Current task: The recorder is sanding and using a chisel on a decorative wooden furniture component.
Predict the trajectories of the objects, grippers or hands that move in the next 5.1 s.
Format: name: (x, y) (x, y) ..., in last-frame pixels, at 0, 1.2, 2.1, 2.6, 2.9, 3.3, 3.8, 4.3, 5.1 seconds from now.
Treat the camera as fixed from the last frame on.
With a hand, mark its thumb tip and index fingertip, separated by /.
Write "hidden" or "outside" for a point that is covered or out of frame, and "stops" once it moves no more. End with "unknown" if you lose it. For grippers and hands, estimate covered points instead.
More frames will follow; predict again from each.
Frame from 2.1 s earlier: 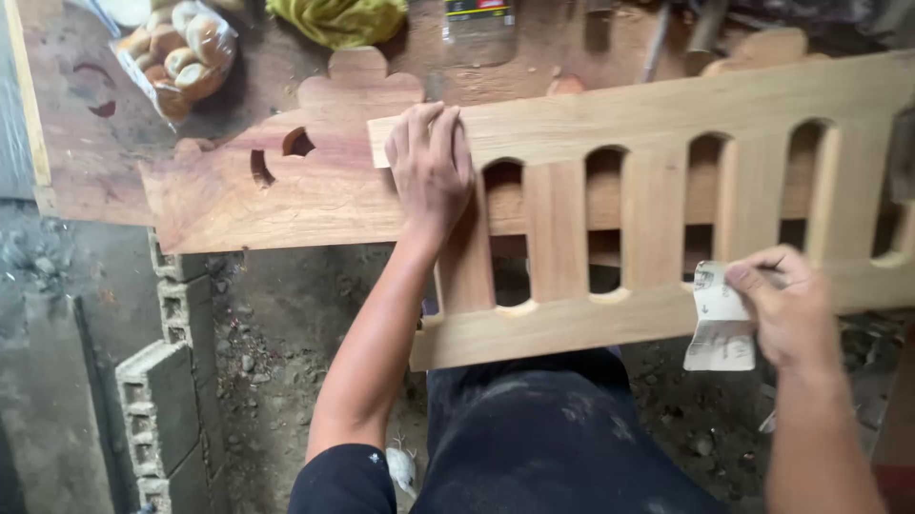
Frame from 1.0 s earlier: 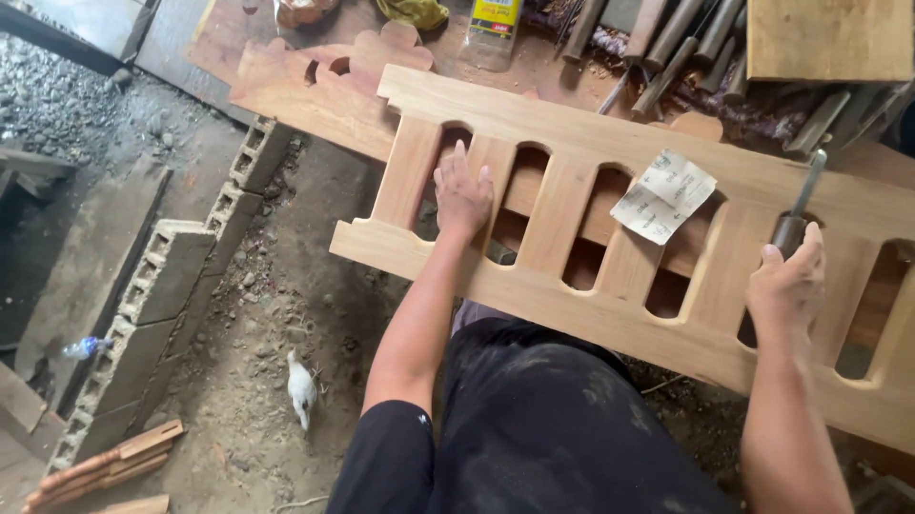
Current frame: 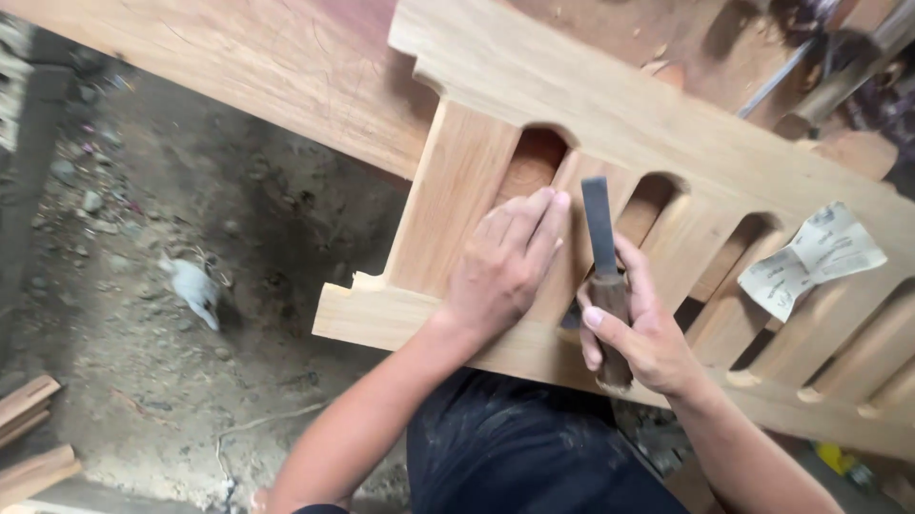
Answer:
wooden-handled flat chisel: (606, 278) (585, 261) (612, 248) (619, 245) (622, 244) (626, 235) (620, 268) (611, 254) (617, 247)
left hand: (556, 241)/(560, 191) (545, 235)/(569, 173) (543, 221)/(572, 170) (541, 222)/(571, 168) (540, 215)/(573, 166) (538, 219)/(561, 164) (548, 232)/(575, 180) (542, 225)/(569, 164) (542, 218)/(564, 161)
right hand: (588, 316)/(603, 233) (558, 294)/(603, 216) (597, 292)/(611, 205) (611, 292)/(613, 205) (617, 289)/(614, 205) (630, 281)/(616, 197) (613, 306)/(617, 228) (597, 288)/(618, 210) (605, 286)/(614, 206)

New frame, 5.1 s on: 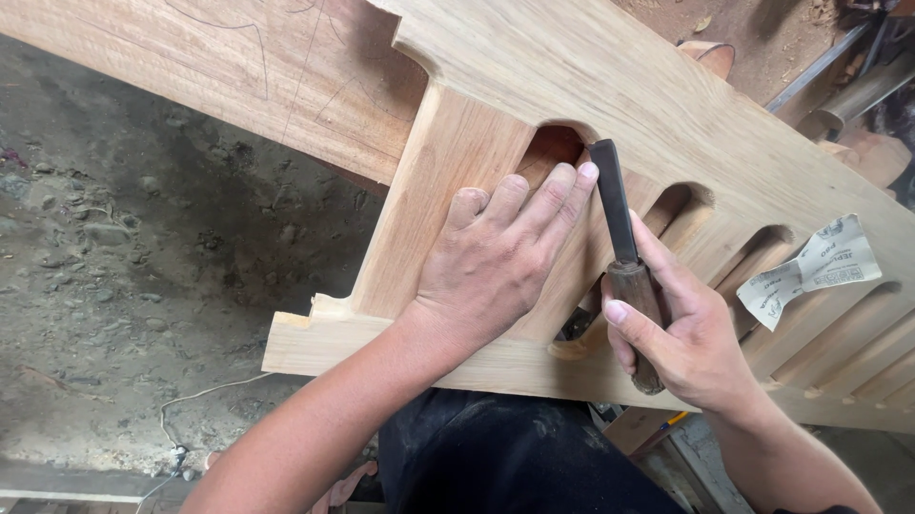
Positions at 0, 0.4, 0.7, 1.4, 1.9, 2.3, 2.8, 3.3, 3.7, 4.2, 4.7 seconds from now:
wooden-handled flat chisel: (626, 266) (628, 260) (622, 252) (597, 291) (579, 289) (590, 280) (604, 274) (685, 353) (883, 380) outside (894, 384)
left hand: (543, 231)/(577, 162) (538, 231)/(577, 162) (526, 219)/(555, 157) (535, 240)/(576, 180) (533, 244)/(566, 179) (528, 244)/(567, 178) (532, 245)/(572, 179) (533, 252)/(586, 184) (548, 264)/(587, 212) (676, 377)/(738, 364) (676, 381)/(723, 356)
right hand: (608, 312)/(626, 213) (615, 307)/(622, 213) (617, 300)/(611, 208) (583, 327)/(610, 225) (552, 322)/(600, 220) (562, 325)/(603, 220) (579, 321)/(606, 213) (653, 378)/(673, 322) (827, 372)/(902, 369) (839, 328)/(901, 318) (812, 311)/outside

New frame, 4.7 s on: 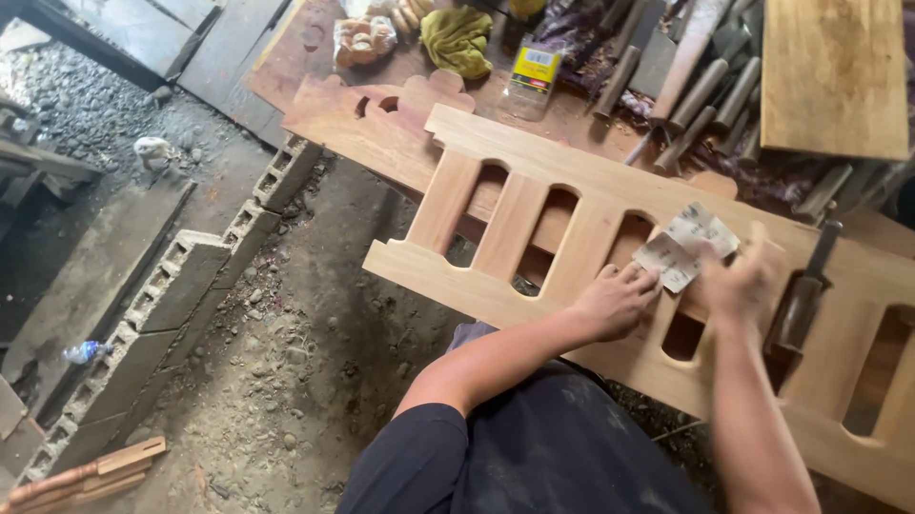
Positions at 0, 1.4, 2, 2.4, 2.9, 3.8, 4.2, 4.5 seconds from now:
sandpaper sheet with printed backing: (685, 246) (520, 237) (532, 199) (545, 160) (536, 150) (529, 185) (530, 169) (530, 205)
slotted light wooden panel: (658, 293) (658, 293) (580, 193) (567, 187) (559, 191) (553, 160) (564, 170) (556, 161)
left hand: (637, 313)/(658, 285) (457, 154)/(466, 151) (503, 103)/(499, 101) (509, 110)/(499, 124) (503, 118)/(495, 129) (491, 103)/(482, 113) stops
right hand: (702, 248)/(757, 229) (520, 191)/(516, 192) (525, 168)/(542, 174) (521, 148)/(535, 148) (508, 136)/(524, 140) (521, 162)/(530, 163) (520, 142)/(540, 147) (524, 170)/(538, 174)

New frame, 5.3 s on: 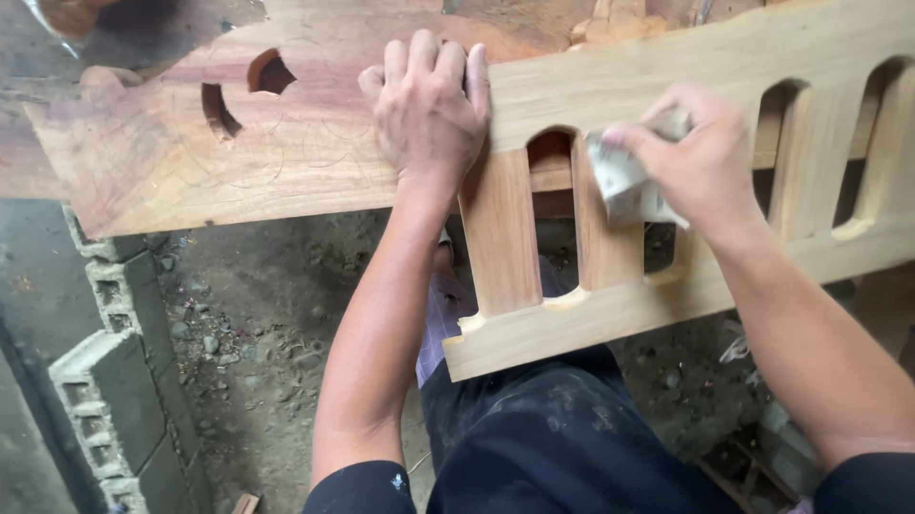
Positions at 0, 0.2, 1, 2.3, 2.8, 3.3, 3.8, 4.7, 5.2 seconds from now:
sandpaper sheet with printed backing: (625, 177) (595, 194) (601, 120) (784, 300) (797, 272) (803, 226) (762, 78) stops
wooden-handled flat chisel: hidden hidden hidden (911, 18) (911, 18) (911, 18) (911, 18) (658, 235) (654, 191)
slotted light wooden panel: (729, 178) (726, 173) (712, 186) (822, 174) (829, 159) (835, 146) (811, 119) (690, 133) (690, 133)
left hand: (477, 47)/(458, 77) (475, 43)/(455, 74) (486, 47)/(465, 78) (608, 179)/(543, 135) (624, 149)/(557, 126) (631, 146)/(590, 118) (605, 132)/(557, 107) (577, 184)/(571, 175) (575, 189)/(556, 144)
right hand: (614, 128)/(634, 132) (574, 164)/(607, 160) (596, 77)/(598, 85) (809, 269)/(801, 257) (820, 241)/(810, 230) (851, 196)/(839, 171) outside (666, 257)/(615, 206) (640, 213)/(603, 150)

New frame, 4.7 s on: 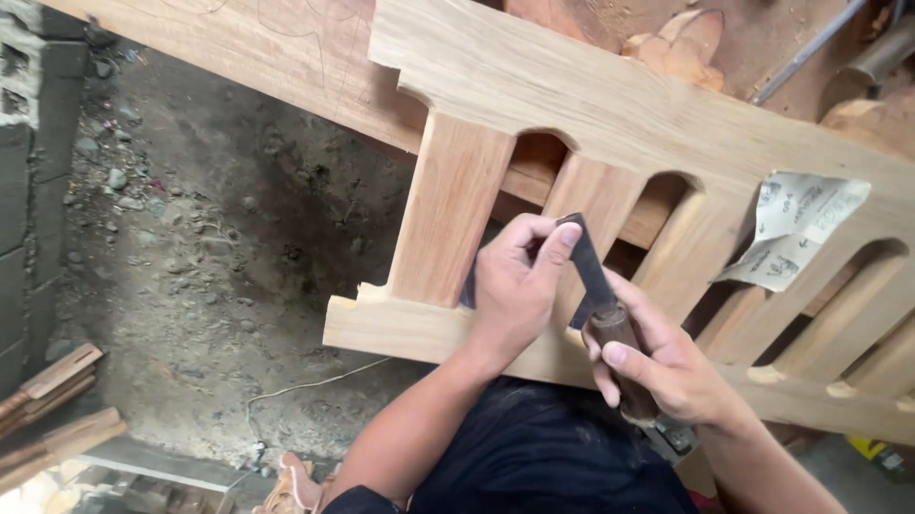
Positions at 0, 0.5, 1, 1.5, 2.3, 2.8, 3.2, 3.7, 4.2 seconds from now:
wooden-handled flat chisel: (609, 314) (629, 272) (625, 275) (629, 274) (615, 279) (618, 276) (609, 292) (595, 302) (602, 293)
left hand: (570, 235)/(568, 221) (564, 237)/(572, 182) (558, 236)/(566, 180) (562, 236)/(567, 176) (555, 236)/(557, 179) (554, 235)/(555, 176) (548, 213)/(519, 158) (531, 227)/(537, 178) (543, 243)/(548, 180)
right hand: (609, 352)/(590, 274) (610, 297)/(612, 214) (600, 295)/(607, 212) (601, 291)/(609, 210) (592, 293)/(598, 213) (594, 291)/(598, 210) (591, 321)/(582, 242) (560, 324)/(583, 233) (555, 304)/(591, 220)

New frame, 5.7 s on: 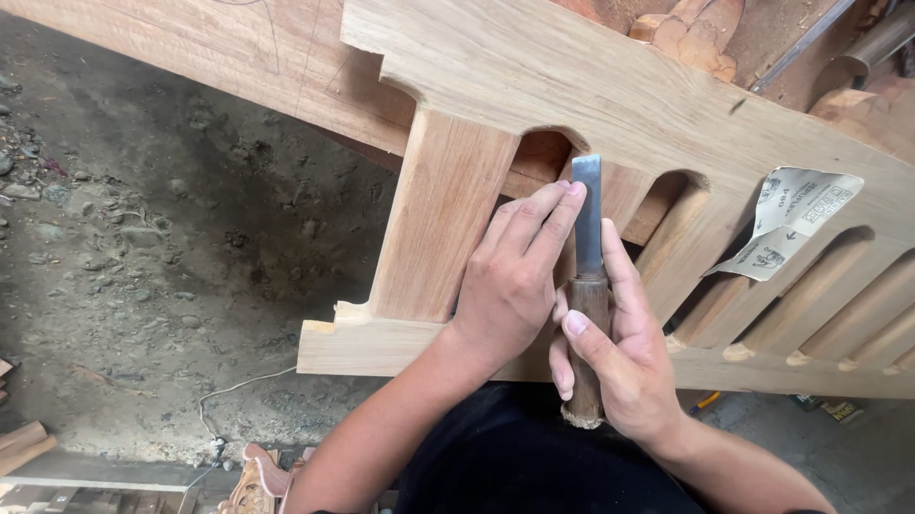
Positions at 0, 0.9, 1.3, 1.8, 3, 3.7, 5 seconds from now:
sandpaper sheet with printed backing: (791, 221) (791, 221) (791, 221) (791, 221) (802, 256) (785, 385) (542, 372)
wooden-handled flat chisel: (588, 286) (575, 281) (582, 279) (588, 301) (864, 246) stops
left hand: (553, 254)/(575, 179) (548, 249)/(575, 184) (544, 248)/(575, 184) (544, 232)/(565, 184) (782, 293)/(819, 230) (762, 476)/(771, 435) (562, 451)/(572, 397)
right hand: (571, 322)/(607, 225) (546, 316)/(602, 226) (555, 321)/(608, 228) (572, 342)/(602, 266) (818, 303)/outside (853, 419)/(863, 411) (544, 438)/(568, 424)

